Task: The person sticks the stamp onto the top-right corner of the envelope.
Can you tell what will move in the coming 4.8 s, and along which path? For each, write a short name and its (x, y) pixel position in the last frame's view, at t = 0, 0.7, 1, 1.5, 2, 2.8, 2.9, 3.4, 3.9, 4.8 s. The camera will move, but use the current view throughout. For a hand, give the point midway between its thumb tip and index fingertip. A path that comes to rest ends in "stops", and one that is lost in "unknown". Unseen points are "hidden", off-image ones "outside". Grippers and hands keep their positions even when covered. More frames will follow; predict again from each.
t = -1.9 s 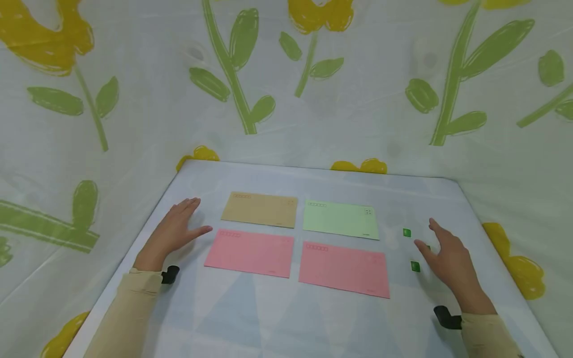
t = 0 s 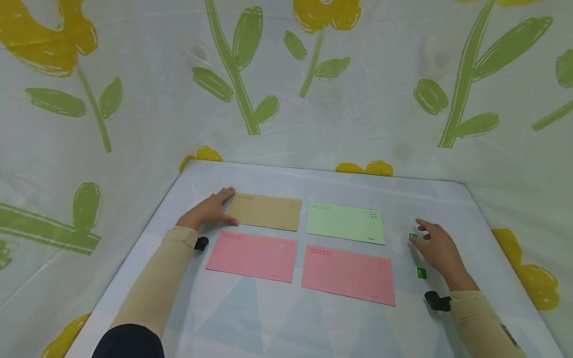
green postage stamp: (413, 238) (413, 238) (413, 235) (412, 235) (411, 233) (412, 232) (412, 232) (411, 230) (408, 228) (387, 219)
right hand: (415, 231) (412, 233) (413, 236) (413, 237) (412, 235) (415, 232) (415, 231) (414, 229) (413, 226) (390, 217)

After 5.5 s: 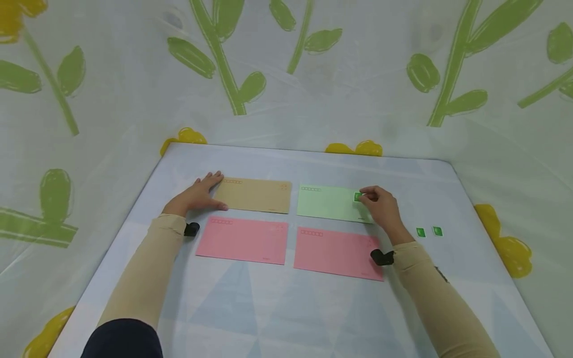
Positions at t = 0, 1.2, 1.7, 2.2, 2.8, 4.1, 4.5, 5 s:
green postage stamp: (358, 197) (313, 186) (295, 185) (281, 186) (278, 187) stops
right hand: (360, 194) (313, 185) (294, 183) (282, 184) (277, 185) (276, 186) stops

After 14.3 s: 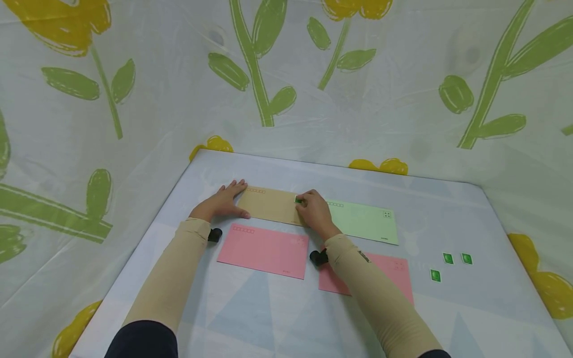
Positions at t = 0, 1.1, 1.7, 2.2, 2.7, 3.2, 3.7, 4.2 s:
right hand: (294, 203) (295, 203) (295, 202) (296, 203) (297, 202) (298, 202) (299, 199) (312, 194)

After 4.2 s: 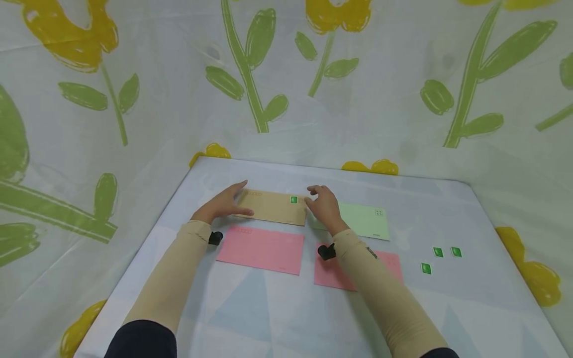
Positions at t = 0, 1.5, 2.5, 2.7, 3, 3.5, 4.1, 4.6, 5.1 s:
left hand: (248, 197) (292, 204) (321, 211) stops
right hand: (305, 194) (361, 203) (397, 211) (406, 214) (415, 218) (426, 225) (431, 238) (429, 257) (430, 263)

